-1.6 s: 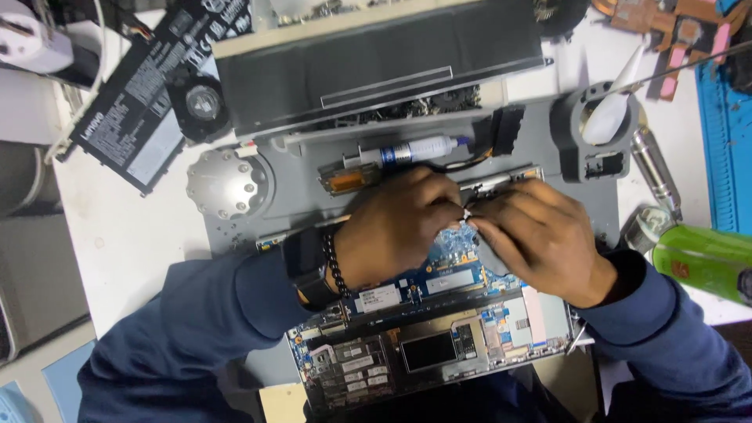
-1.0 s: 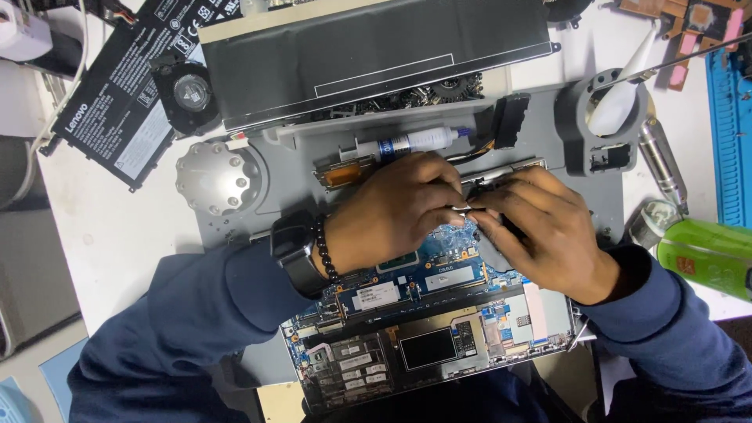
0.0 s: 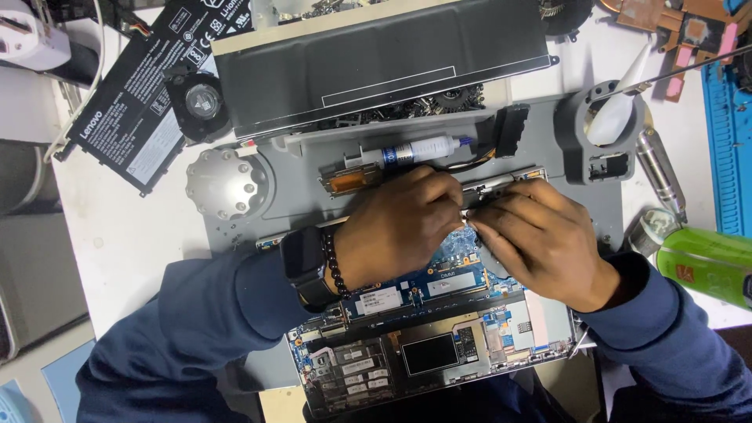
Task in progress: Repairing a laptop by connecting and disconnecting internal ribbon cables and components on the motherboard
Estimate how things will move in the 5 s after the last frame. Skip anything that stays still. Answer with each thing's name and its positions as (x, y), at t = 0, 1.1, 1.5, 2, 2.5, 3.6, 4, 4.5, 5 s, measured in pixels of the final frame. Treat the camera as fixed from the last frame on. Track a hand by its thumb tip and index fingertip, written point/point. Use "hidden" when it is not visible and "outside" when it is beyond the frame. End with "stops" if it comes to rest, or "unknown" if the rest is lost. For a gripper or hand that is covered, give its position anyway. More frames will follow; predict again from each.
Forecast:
black display cable with silver connector: (464, 215) (473, 222) (473, 223) (479, 217) (476, 215) (469, 220) stops
left hand: (459, 216)/(453, 219) (461, 228)/(463, 219) (466, 234)/(464, 222) (462, 230)/(473, 220) (465, 228)/(464, 221) (464, 217)/(465, 217) stops

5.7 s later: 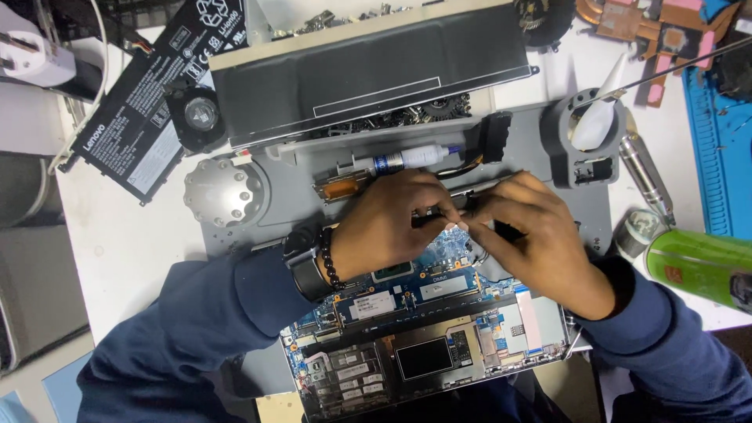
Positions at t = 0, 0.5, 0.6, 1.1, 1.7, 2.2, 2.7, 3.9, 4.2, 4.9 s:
left hand: (455, 219)/(456, 222) (457, 223)/(457, 219) (457, 223)/(457, 218) (455, 221)/(452, 220) (449, 227)/(451, 229) (451, 218)/(451, 221) (452, 219)/(452, 217) (452, 223)/(451, 194) (447, 223)/(455, 190) (447, 222)/(459, 192)

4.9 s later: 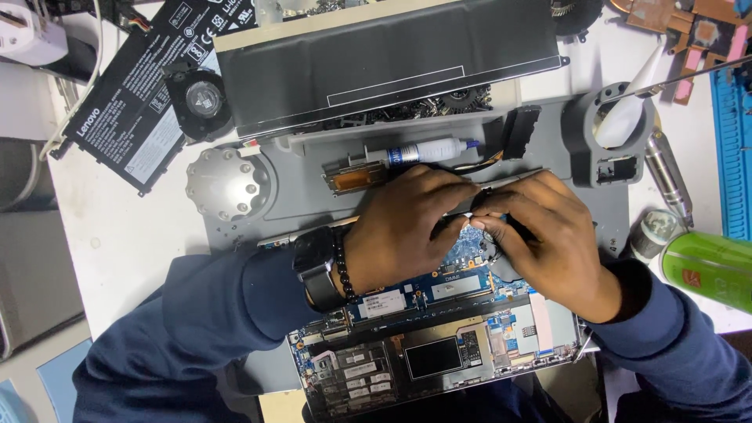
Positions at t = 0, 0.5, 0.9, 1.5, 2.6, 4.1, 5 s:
black display cable with silver connector: (468, 215) (467, 215) (468, 214) (469, 214) (463, 214) (455, 213) (452, 215)
right hand: (477, 220)/(479, 213) (489, 212)/(487, 213) (485, 215)/(483, 214) (485, 221)/(483, 213) (475, 218)/(481, 209) (484, 225)/(467, 210) (480, 227)/(464, 210)

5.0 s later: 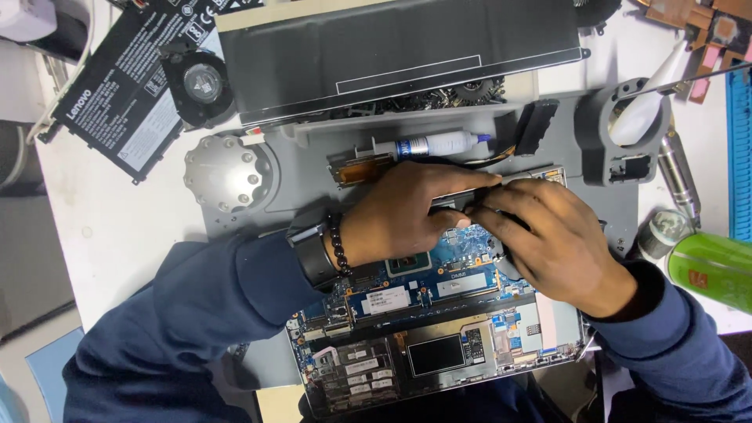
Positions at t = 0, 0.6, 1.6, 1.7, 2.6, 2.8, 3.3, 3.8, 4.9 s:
left hand: (475, 217)/(495, 179) (456, 212)/(498, 179) (463, 217)/(498, 176) (472, 222)/(498, 175) (467, 217)/(497, 176) (466, 217)/(499, 178) (467, 218)/(500, 179) (470, 213)/(495, 174) (472, 221)/(500, 175)
right hand: (494, 225)/(476, 207) (493, 238)/(476, 217) (497, 220)/(482, 212) (498, 222)/(483, 212) (506, 214)/(485, 211) (503, 215)/(484, 211) (497, 219)/(493, 207) (497, 218)/(487, 210) (489, 222)/(486, 210)

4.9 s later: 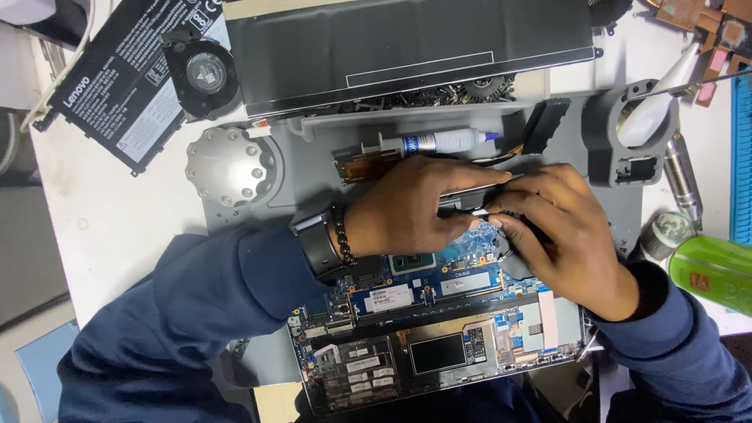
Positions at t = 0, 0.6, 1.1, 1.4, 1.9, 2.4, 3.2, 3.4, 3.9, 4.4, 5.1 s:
left hand: (477, 220)/(507, 174) (482, 219)/(506, 176) (485, 216)/(510, 179) (486, 217)/(508, 179) (488, 218)/(505, 176) (478, 222)/(507, 178) (487, 214)/(505, 179) (492, 209)/(506, 179) (484, 201)/(504, 180) (479, 211)/(510, 179) (486, 215)/(511, 179)

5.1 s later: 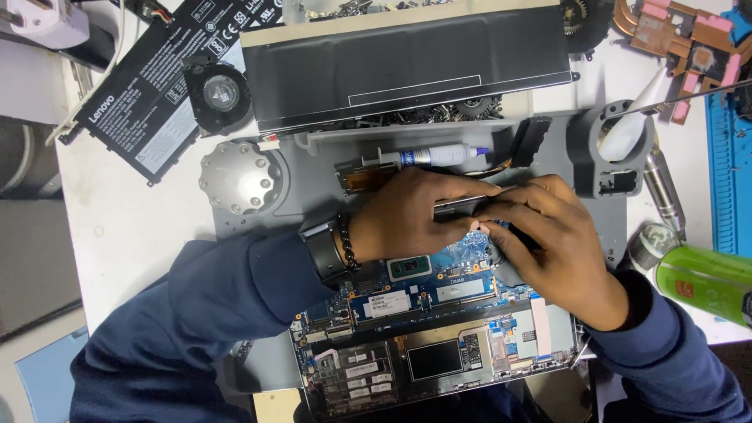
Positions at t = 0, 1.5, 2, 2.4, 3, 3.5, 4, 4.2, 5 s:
left hand: (476, 221)/(498, 189) (473, 223)/(490, 198) (479, 229)/(487, 203) (478, 229)/(488, 198) (468, 209)/(488, 192) (464, 216)/(488, 202) (470, 222)/(490, 201) (468, 221)/(490, 201) (469, 215)/(487, 190)

